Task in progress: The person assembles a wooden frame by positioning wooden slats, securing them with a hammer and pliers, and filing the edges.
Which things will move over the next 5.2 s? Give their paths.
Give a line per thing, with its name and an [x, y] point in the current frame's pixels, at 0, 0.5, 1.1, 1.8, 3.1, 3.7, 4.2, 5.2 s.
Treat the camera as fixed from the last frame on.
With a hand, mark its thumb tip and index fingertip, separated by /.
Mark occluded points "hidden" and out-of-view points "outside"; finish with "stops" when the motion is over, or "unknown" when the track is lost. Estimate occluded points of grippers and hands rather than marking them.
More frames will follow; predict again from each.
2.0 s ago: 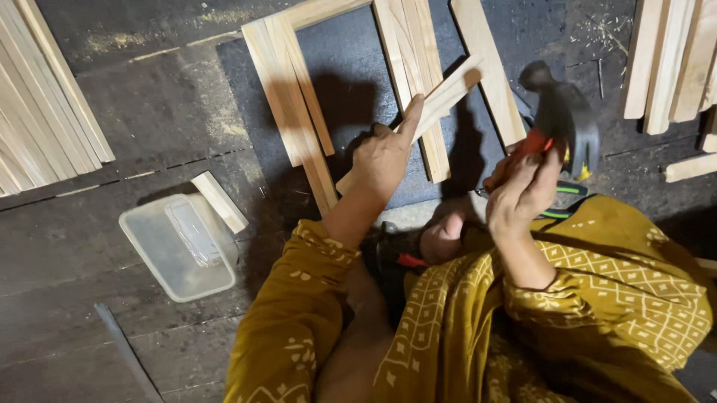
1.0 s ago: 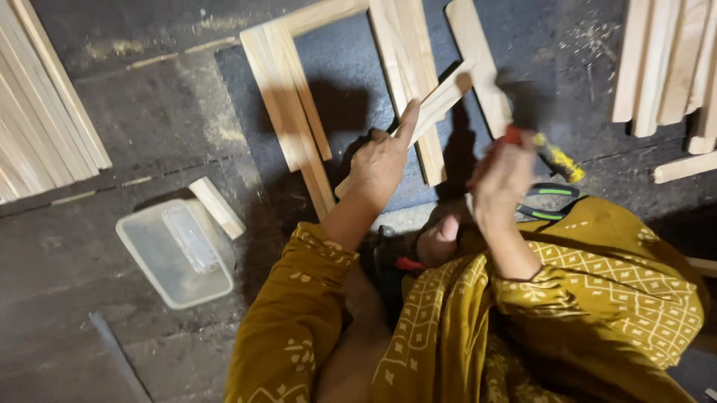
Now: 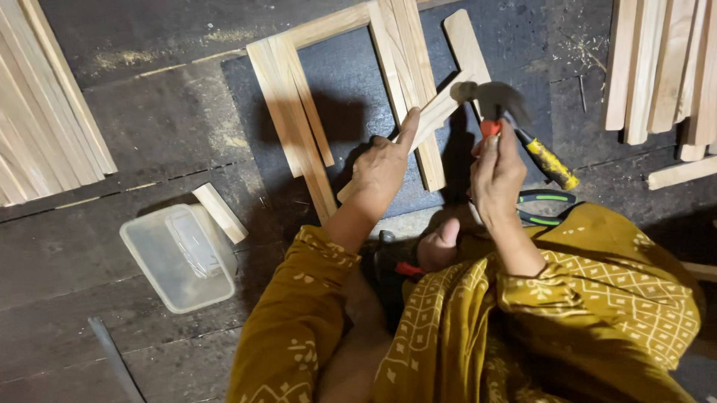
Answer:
black claw hammer with orange handle: [491, 127] [513, 137] [490, 129] [483, 137] [486, 128] [484, 126] [491, 129] [525, 126]
left hand: [392, 154]/[414, 114] [393, 152]/[413, 114] [395, 153]/[414, 113] [395, 152]/[413, 115] [419, 154]/[416, 121] [420, 153]/[416, 121] [425, 154]/[417, 135] [425, 149]/[413, 147]
right hand: [495, 140]/[499, 118] [510, 154]/[511, 134] [491, 143]/[491, 127] [485, 146]/[481, 134] [481, 149]/[485, 131] [484, 139]/[488, 118] [490, 142]/[486, 128] [526, 145]/[512, 128]

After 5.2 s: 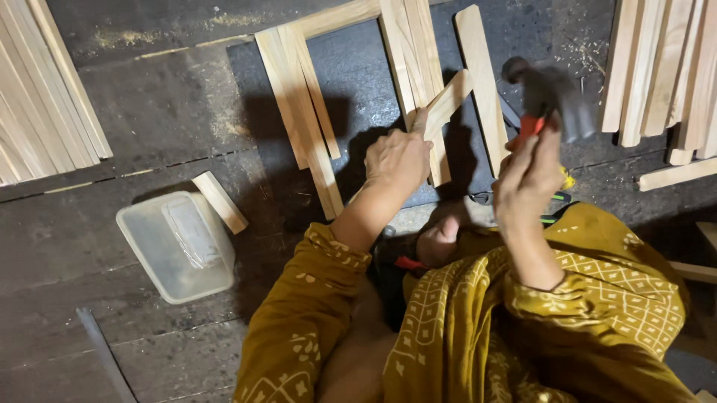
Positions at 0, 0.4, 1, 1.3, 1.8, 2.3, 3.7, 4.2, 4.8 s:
black claw hammer with orange handle: [533, 122] [518, 134] [504, 119] [493, 121] [512, 140] [486, 152] [499, 103] [502, 102] [552, 84]
rounded wooden slat with nails: [416, 133] [415, 133] [417, 132] [419, 130] [405, 126] [386, 104] [404, 124] stops
left hand: [432, 143]/[419, 142] [432, 144]/[421, 127] [436, 137]/[421, 134] [435, 145]/[424, 130] [394, 120]/[402, 149] [396, 104]/[379, 93] [390, 145]/[411, 110] [381, 146]/[410, 107] [378, 148]/[412, 106]
right hand: [534, 141]/[520, 125] [517, 149]/[501, 151] [507, 134]/[511, 118] [492, 133]/[488, 123] [507, 151]/[515, 132] [455, 167]/[488, 142] [499, 118]/[497, 99] [504, 114]/[497, 103] [556, 96]/[545, 77]

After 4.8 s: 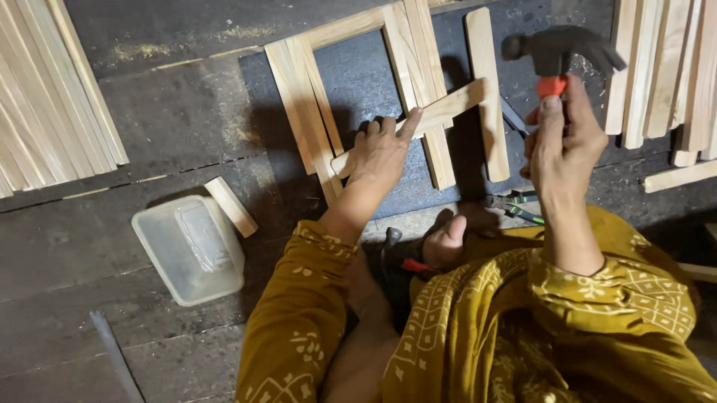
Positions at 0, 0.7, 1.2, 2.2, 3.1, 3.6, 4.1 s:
black claw hammer with orange handle: [551, 86] [499, 110] [506, 102] [549, 93] [507, 106] [502, 112] [514, 110]
right hand: [555, 98]/[544, 80] [497, 124]/[492, 109] [504, 118]/[501, 104] [554, 102]/[535, 111] [502, 122]/[499, 110] [501, 125]/[498, 111] [522, 116]/[505, 107]

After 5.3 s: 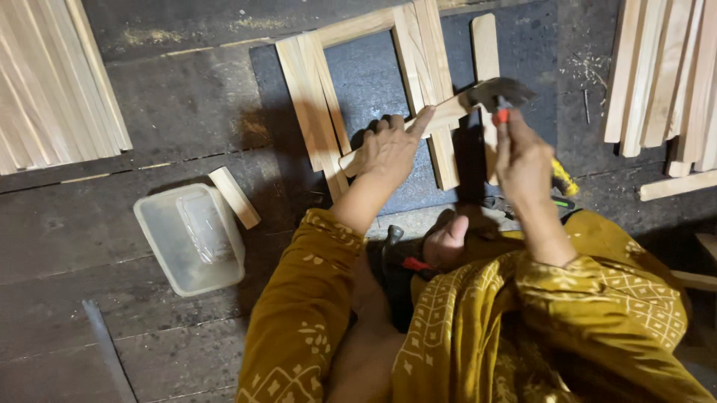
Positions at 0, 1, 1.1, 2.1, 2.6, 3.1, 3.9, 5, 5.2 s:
black claw hammer with orange handle: [501, 115] [588, 166] [588, 167] [582, 173] stops
rounded wooden slat with nails: [411, 130] [449, 138] [457, 142] [418, 184] [428, 187] [435, 194] [454, 175] [444, 165] [441, 167]
green and black cutting pliers: [510, 209] [510, 209] [510, 209] [511, 213] [521, 187] [495, 188] [505, 182] [497, 169] [506, 177]
left hand: [403, 145]/[428, 111] [429, 164]/[457, 144] [434, 170]/[466, 150] [413, 194]/[417, 186] [423, 196]/[428, 199] [431, 206]/[432, 207] [437, 216]/[419, 191] [426, 213]/[407, 188] [421, 214]/[403, 195]
right hand: [496, 126]/[495, 119] [587, 173]/[601, 170] [582, 172]/[601, 171] [516, 234]/[539, 204] [531, 209]/[534, 172] [501, 201]/[514, 176] [495, 214]/[523, 194] [484, 210]/[509, 175] [491, 229]/[509, 180]

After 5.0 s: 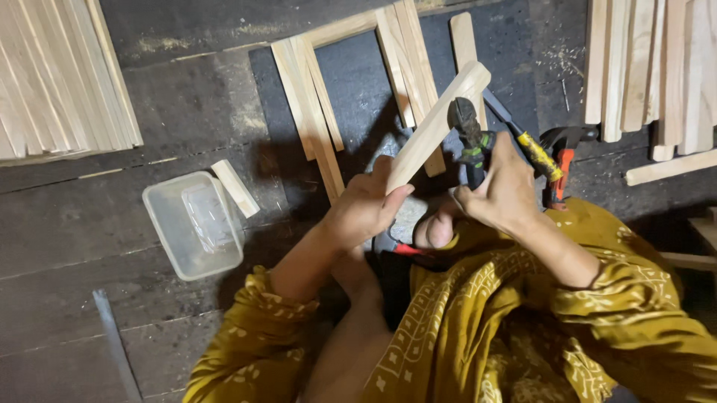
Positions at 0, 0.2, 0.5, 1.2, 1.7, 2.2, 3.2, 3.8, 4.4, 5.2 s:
rounded wooden slat with nails: [422, 143] [418, 142] [317, 113] [355, 126] [352, 133] [353, 131] [353, 136] [310, 124] [381, 162] [393, 167]
green and black cutting pliers: [474, 148] [480, 152] [513, 208] [419, 232] [406, 220] [399, 227] [392, 228] [455, 215] [479, 214] [405, 240]
left hand: [408, 188]/[391, 168] [400, 185]/[386, 172] [318, 147]/[311, 137] [344, 136]/[389, 150] [346, 146]/[372, 130] [355, 140]/[377, 135] [365, 142]/[379, 140] [311, 120]/[338, 118] [376, 184]/[375, 165] [330, 194]/[321, 183]
right hand: [464, 188]/[485, 153] [470, 203]/[484, 156] [518, 225]/[503, 192] [446, 244]/[449, 215] [434, 248]/[447, 207] [425, 259]/[433, 221] [416, 259]/[429, 224] [472, 240]/[473, 206] [510, 205]/[522, 179] [451, 144]/[459, 138]

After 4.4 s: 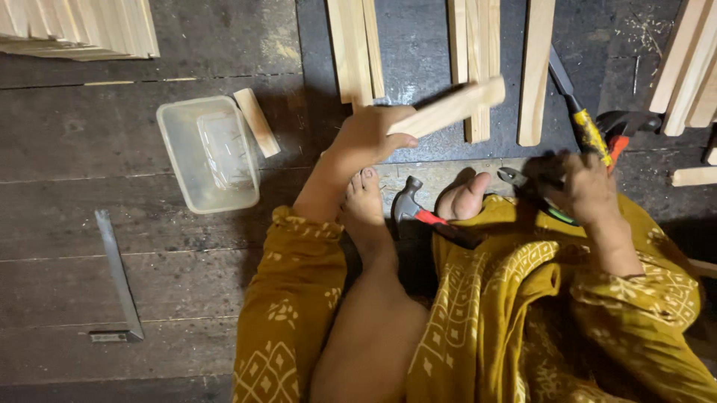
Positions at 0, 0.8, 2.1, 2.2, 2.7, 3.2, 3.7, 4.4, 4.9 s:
green and black cutting pliers: [538, 193] [495, 207] stops
left hand: [414, 144]/[415, 123] [357, 149]/[348, 135] [349, 148]/[346, 134] [350, 148]/[347, 135] [353, 148]/[346, 135] [352, 148]/[347, 134] [348, 147]/[343, 133] [351, 153]/[346, 139] [344, 151]/[346, 138]
right hand: [543, 191]/[563, 164] [498, 113]/[508, 108] [504, 119]/[511, 110] [504, 120]/[511, 110] [508, 121]/[510, 117] [506, 121]/[508, 117] [508, 122]/[513, 117] [505, 154]/[512, 145] [503, 121]/[513, 114]

